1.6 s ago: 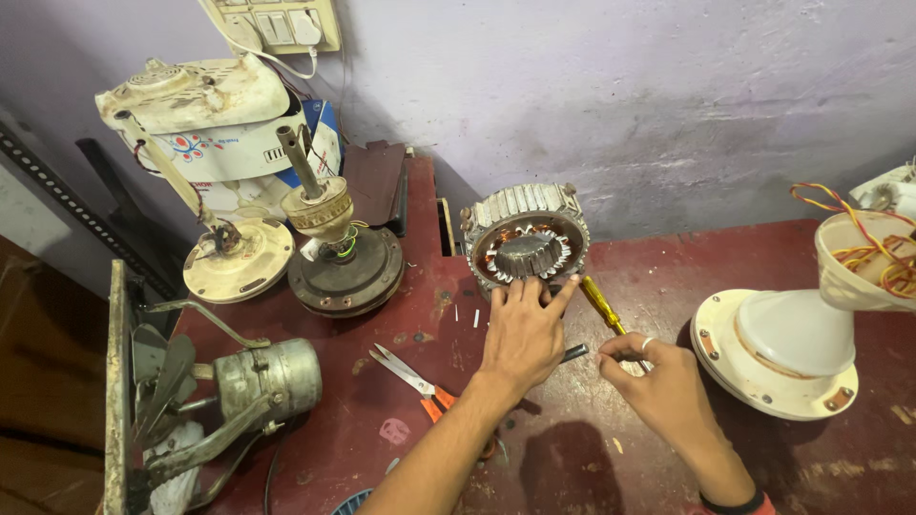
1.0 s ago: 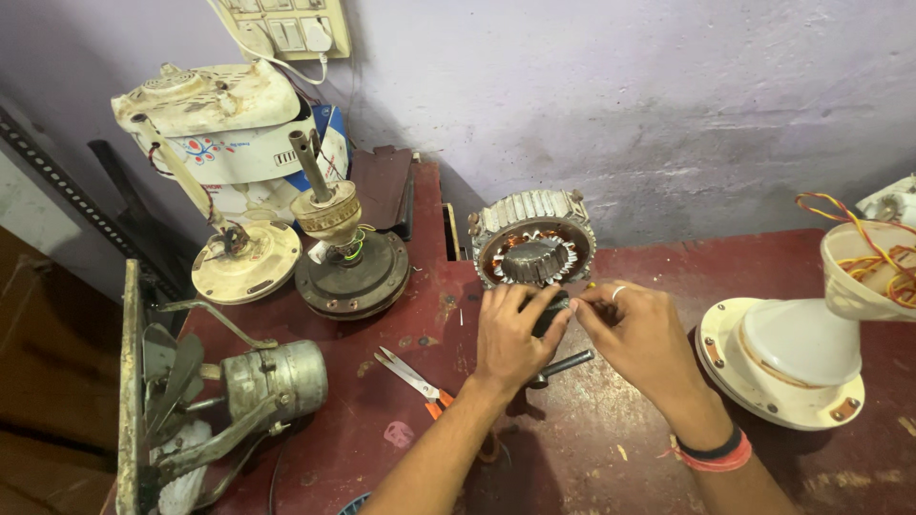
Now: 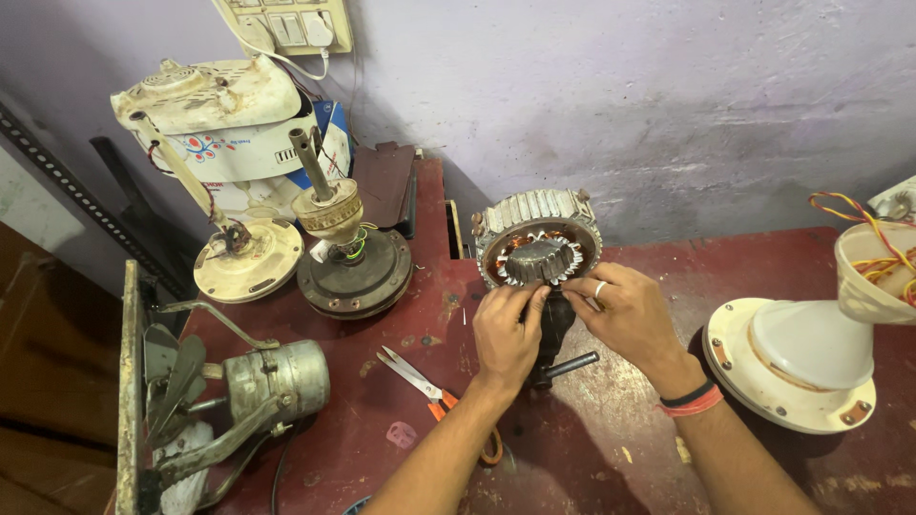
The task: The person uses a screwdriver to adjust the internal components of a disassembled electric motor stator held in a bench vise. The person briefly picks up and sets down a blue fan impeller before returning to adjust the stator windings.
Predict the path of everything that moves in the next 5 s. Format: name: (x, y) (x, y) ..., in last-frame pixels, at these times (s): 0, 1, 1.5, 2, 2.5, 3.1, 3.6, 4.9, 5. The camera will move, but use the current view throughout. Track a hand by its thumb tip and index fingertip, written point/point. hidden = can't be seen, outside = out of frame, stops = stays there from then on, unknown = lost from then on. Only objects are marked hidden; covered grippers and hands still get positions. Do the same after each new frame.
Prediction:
left hand: (547, 290)/(539, 287) (543, 284)/(531, 281) (552, 290)/(544, 267) (550, 292)/(541, 265) (545, 297)/(534, 255) stops
right hand: (567, 297)/(567, 285) (569, 292)/(571, 294) (569, 287)/(573, 282) (556, 281)/(563, 271) (568, 298)/(571, 288) (558, 290)/(568, 281) (567, 290)/(567, 287) (597, 190)/(560, 206) (606, 192)/(565, 208)

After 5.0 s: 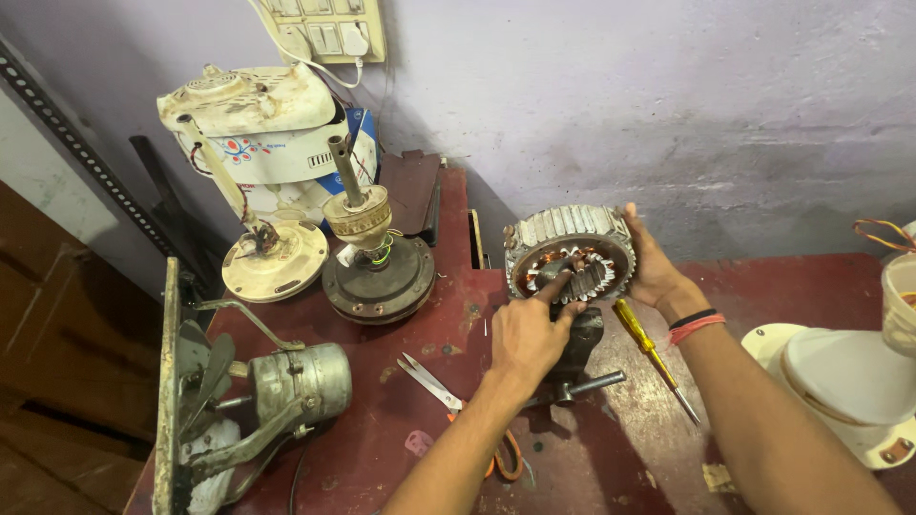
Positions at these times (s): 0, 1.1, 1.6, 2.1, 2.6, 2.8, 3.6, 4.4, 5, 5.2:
left hand: (584, 304)/(568, 271) (586, 302)/(574, 264) (587, 303)/(572, 271) (586, 303)/(572, 272) (581, 306)/(567, 294) (603, 326)/(583, 328) (590, 332)/(593, 312) (579, 312)/(581, 306) (602, 321)/(608, 308) (599, 319)/(603, 306)
right hand: (635, 210)/(592, 224) (643, 196)/(574, 235) (652, 197)/(577, 238) (660, 204)/(584, 242) (637, 200)/(582, 232) (628, 201)/(580, 235) (646, 212)/(582, 234) (644, 232)/(580, 251) (665, 228)/(591, 253) (669, 230)/(593, 253)

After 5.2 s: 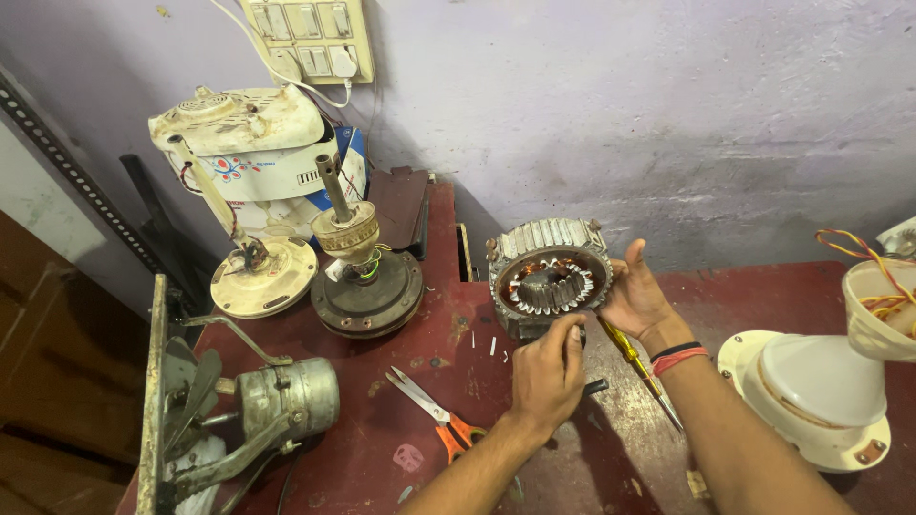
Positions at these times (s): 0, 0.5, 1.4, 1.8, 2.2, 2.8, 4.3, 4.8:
left hand: (577, 329)/(582, 316) (575, 334)/(582, 318) (580, 345)/(589, 335) (588, 358)/(597, 345) (586, 356)/(596, 344) (570, 324)/(559, 316) (571, 318)/(567, 312) (565, 314)/(557, 313)
right hand: (645, 242)/(575, 264) (628, 261)/(576, 263) (635, 263)/(578, 263) (610, 283)/(576, 267) (568, 310)/(574, 268) (614, 307)/(623, 284) (593, 332)/(597, 340) (600, 286)/(613, 233)

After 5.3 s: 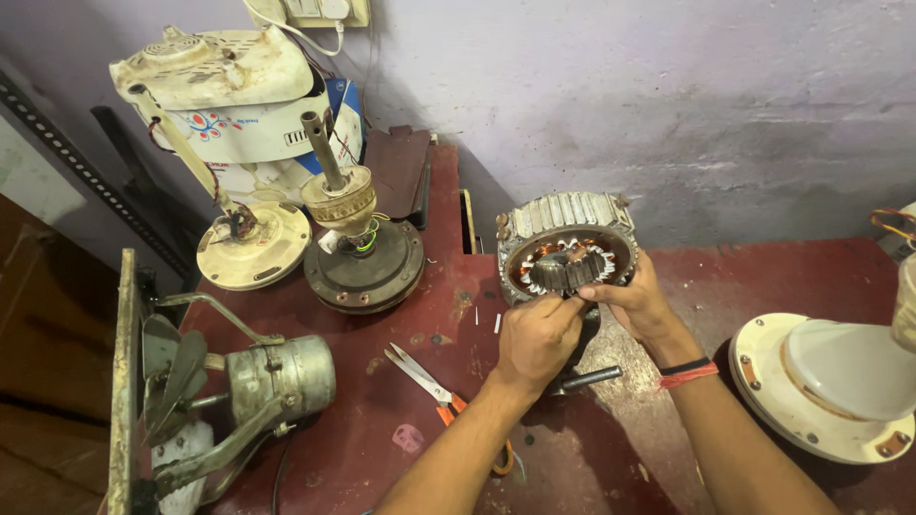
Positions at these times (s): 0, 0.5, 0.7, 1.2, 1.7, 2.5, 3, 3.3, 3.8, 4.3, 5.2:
left hand: (580, 308)/(582, 301) (591, 310)/(585, 305) (614, 324)/(591, 318) (620, 335)/(606, 327) (623, 336)/(612, 328) (626, 355)/(624, 352) (579, 298)/(569, 286) (588, 303)/(581, 292) (590, 308)/(587, 302) (469, 244)/(482, 246) (492, 228)/(514, 217)
right hand: (584, 291)/(586, 241) (589, 294)/(588, 243) (593, 298)/(587, 250) (598, 289)/(596, 245) (583, 293)/(588, 247) (587, 292)/(587, 246) (598, 285)/(587, 245) (628, 293)/(644, 271) (603, 304)/(607, 306) (601, 300)/(603, 303) (600, 294)/(600, 292)

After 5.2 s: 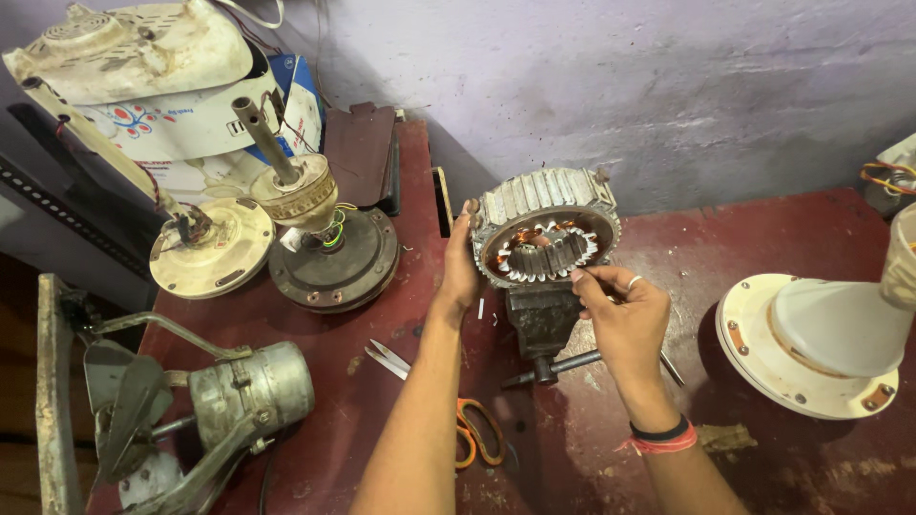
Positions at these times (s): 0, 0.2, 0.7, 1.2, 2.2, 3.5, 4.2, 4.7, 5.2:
yellow-handled screwdriver: (666, 360) (666, 360) (666, 360) (666, 360) (666, 360) (768, 371) (720, 342) (723, 358) (711, 371)
left hand: (462, 209)/(486, 195) (463, 213)/(482, 194) (463, 213)/(485, 196) (464, 210)/(489, 193) (383, 166)/(398, 167) (575, 303)/(554, 232) (572, 323)/(552, 238) (572, 323)/(553, 238) (565, 338)/(546, 250)
right hand: (579, 273)/(579, 271) (578, 273)/(579, 271) (566, 281)/(571, 281) (578, 273)/(576, 282) (641, 307)/(650, 295) (673, 299)/(683, 296) (640, 286)/(652, 286) (651, 295)/(658, 297) (646, 307)/(658, 307)

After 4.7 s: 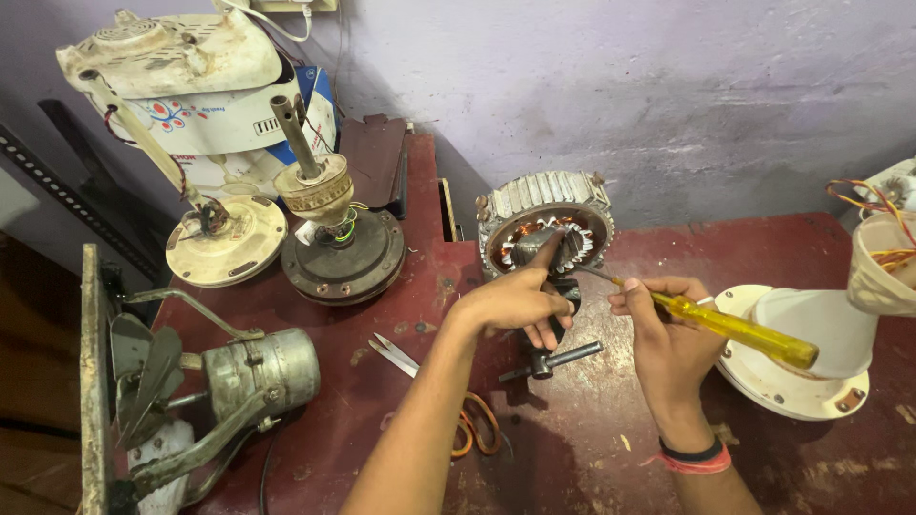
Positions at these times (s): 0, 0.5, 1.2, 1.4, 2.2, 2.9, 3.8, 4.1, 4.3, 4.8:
yellow-handled screwdriver: (687, 310) (678, 322) (631, 327) (627, 336) (660, 348) (629, 366) (617, 367) (613, 370) (616, 370) (631, 363)
left hand: (565, 309)/(550, 236) (559, 322)/(543, 246) (528, 327)/(543, 281) (541, 290)/(536, 269) (560, 280)/(548, 234) (559, 283)/(553, 230) stops
right hand: (635, 282)/(641, 285) (631, 293)/(641, 294) (592, 302)/(603, 297) (589, 307)/(600, 301) (614, 315)/(625, 311) (591, 325)/(606, 328) (583, 324)/(595, 330) (583, 330)/(594, 332) (586, 326)/(598, 331) (592, 318)/(606, 322)

